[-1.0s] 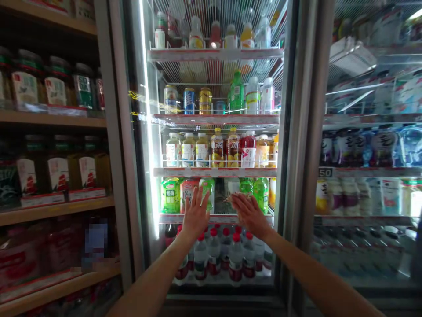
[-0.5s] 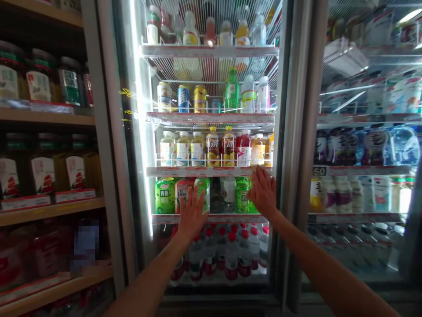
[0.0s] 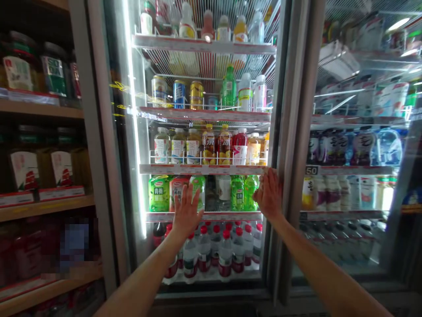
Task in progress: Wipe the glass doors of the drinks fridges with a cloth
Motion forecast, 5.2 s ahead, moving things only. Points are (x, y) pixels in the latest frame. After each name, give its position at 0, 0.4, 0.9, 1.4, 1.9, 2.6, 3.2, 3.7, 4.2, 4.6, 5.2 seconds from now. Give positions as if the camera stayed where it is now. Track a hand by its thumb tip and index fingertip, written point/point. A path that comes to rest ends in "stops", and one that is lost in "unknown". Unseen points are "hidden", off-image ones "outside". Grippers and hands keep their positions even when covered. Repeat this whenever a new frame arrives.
small beige cloth: (264, 183) (253, 177) (217, 194) (217, 180) (217, 176) (226, 171) (216, 182) (217, 176) (199, 187) (195, 190) (222, 174)
left hand: (202, 209)/(199, 190) (202, 209)/(200, 190) (193, 201)/(189, 182) (192, 203)/(189, 183) (192, 204)/(189, 183) (193, 205)/(188, 183) (192, 205)/(189, 184) (179, 197)/(172, 178) (176, 198)/(173, 179) stops
right hand: (261, 193)/(266, 178) (247, 189)/(250, 174) (221, 198)/(212, 187) (216, 190)/(210, 176) (217, 187)/(211, 174) (223, 185)/(218, 171) (218, 190)/(209, 178) (217, 185)/(210, 171) (204, 193)/(190, 184) (199, 198)/(187, 190) (220, 183)/(215, 169)

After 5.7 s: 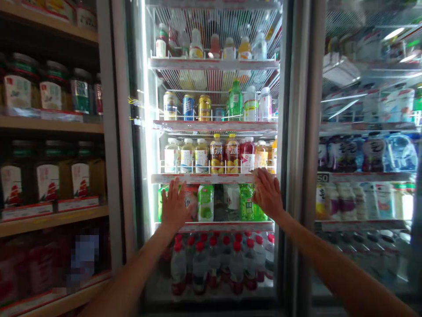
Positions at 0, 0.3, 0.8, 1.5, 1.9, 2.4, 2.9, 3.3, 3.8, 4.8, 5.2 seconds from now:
small beige cloth: (260, 182) (243, 182) (234, 168) (217, 164) (211, 171) (216, 168) (213, 180) (218, 180) (170, 175) (180, 175) (155, 182)
left hand: (192, 198)/(184, 180) (192, 189)/(181, 172) (190, 192)/(181, 174) (189, 193)/(181, 174) (189, 194)/(182, 175) (189, 203)/(181, 181) (194, 200)/(184, 181) (220, 191)/(220, 176) (183, 184)/(176, 172) (189, 186)/(187, 174) (172, 189)/(167, 178)
right hand: (259, 181)/(258, 165) (246, 189)/(240, 174) (232, 176)/(226, 160) (218, 174)/(208, 160) (213, 183)/(202, 172) (215, 180)/(208, 166) (212, 187)/(208, 169) (220, 186)/(224, 167) (245, 182)/(243, 167) (246, 183)/(245, 169) (246, 185)/(245, 170)

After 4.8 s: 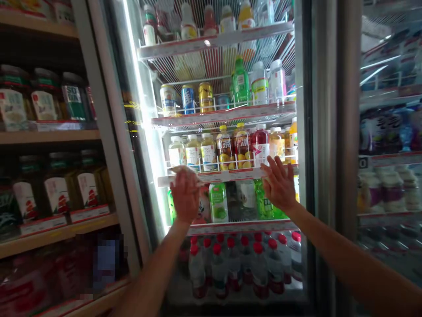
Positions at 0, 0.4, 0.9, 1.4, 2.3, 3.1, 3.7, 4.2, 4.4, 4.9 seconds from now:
small beige cloth: (185, 177) (159, 187) (171, 189) (176, 192) (208, 193) (163, 202) (193, 185) (186, 185) (218, 180) (205, 175)
left hand: (196, 188)/(193, 175) (179, 192)/(171, 181) (185, 196)/(177, 184) (190, 199)/(184, 187) (222, 204)/(220, 191) (180, 204)/(172, 193) (207, 194)/(204, 180) (203, 189)/(197, 176) (226, 191)/(227, 179) (217, 185)/(216, 173)
right hand: (262, 179)/(260, 163) (262, 181)/(260, 165) (263, 186)/(263, 169) (264, 192)/(264, 175) (241, 211)/(231, 198) (241, 211)/(231, 198) (253, 193)/(247, 176) (259, 187)/(254, 172) stops

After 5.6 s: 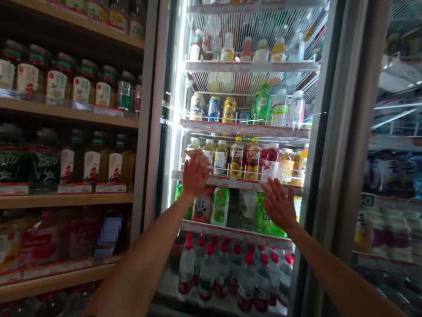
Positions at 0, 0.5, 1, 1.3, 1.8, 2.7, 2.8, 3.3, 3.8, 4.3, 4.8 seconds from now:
small beige cloth: (198, 161) (220, 165) (225, 162) (229, 162) (238, 170) (226, 166) (235, 168) (227, 166) (283, 165) (283, 172) (290, 168)
left hand: (208, 170)/(208, 160) (225, 174)/(227, 164) (231, 171)/(233, 161) (235, 172)/(237, 161) (240, 181)/(244, 172) (231, 175)/(233, 163) (244, 180)/(246, 166) (224, 184)/(219, 163) (233, 186)/(222, 163) stops
right hand: (263, 199)/(262, 184) (263, 199)/(262, 184) (265, 199)/(265, 183) (265, 198)/(264, 183) (265, 199)/(265, 183) (267, 198)/(263, 183) (266, 196)/(265, 180) (222, 179)/(222, 164) (280, 175)/(282, 160) (281, 179)/(278, 168) (284, 180)/(279, 168)

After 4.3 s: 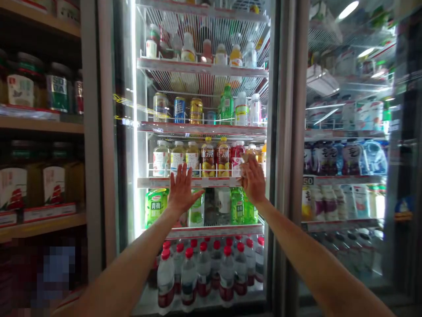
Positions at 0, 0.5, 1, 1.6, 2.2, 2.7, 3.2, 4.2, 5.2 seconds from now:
small beige cloth: (247, 167) (253, 164) (246, 206) (267, 195) (223, 202) (216, 208) (207, 218) (172, 207) (144, 222)
left hand: (204, 190)/(191, 167) (204, 190)/(192, 167) (199, 208)/(195, 189) (198, 226)/(196, 206) (199, 226)/(195, 207) (197, 228)/(195, 209) (181, 225)/(178, 208) (147, 232)/(139, 215) (127, 226)/(121, 206)
right hand: (246, 175)/(243, 164) (248, 175)/(244, 164) (247, 214)/(238, 205) (261, 204)/(263, 190) (226, 214)/(218, 203) (217, 220)/(208, 208) (208, 228)/(198, 218) (176, 226)/(166, 215) (150, 229)/(138, 225)

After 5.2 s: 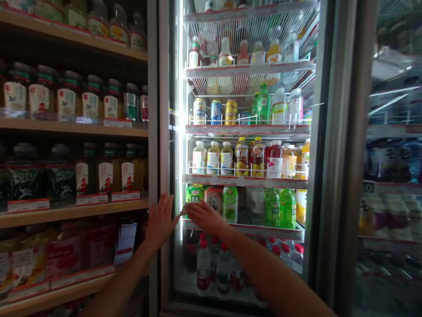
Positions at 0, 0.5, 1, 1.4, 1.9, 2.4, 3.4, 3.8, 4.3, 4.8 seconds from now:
small beige cloth: (191, 210) (241, 166) (272, 160) (311, 150) (290, 153) (273, 159) (293, 141) (284, 139) (261, 150) (267, 167)
left hand: (178, 212)/(173, 195) (209, 189)/(204, 171) (223, 184)/(217, 167) (224, 185)/(216, 167) (225, 185)/(216, 167) (223, 185)/(216, 168) stops
right hand: (195, 217)/(186, 212) (239, 179)/(233, 168) (267, 171)/(263, 159) (301, 158)/(307, 142) (284, 163)/(281, 149) (274, 165)/(267, 153) (280, 147)/(283, 132) (271, 150)/(271, 135) (260, 162)/(253, 150) (270, 175)/(262, 164)

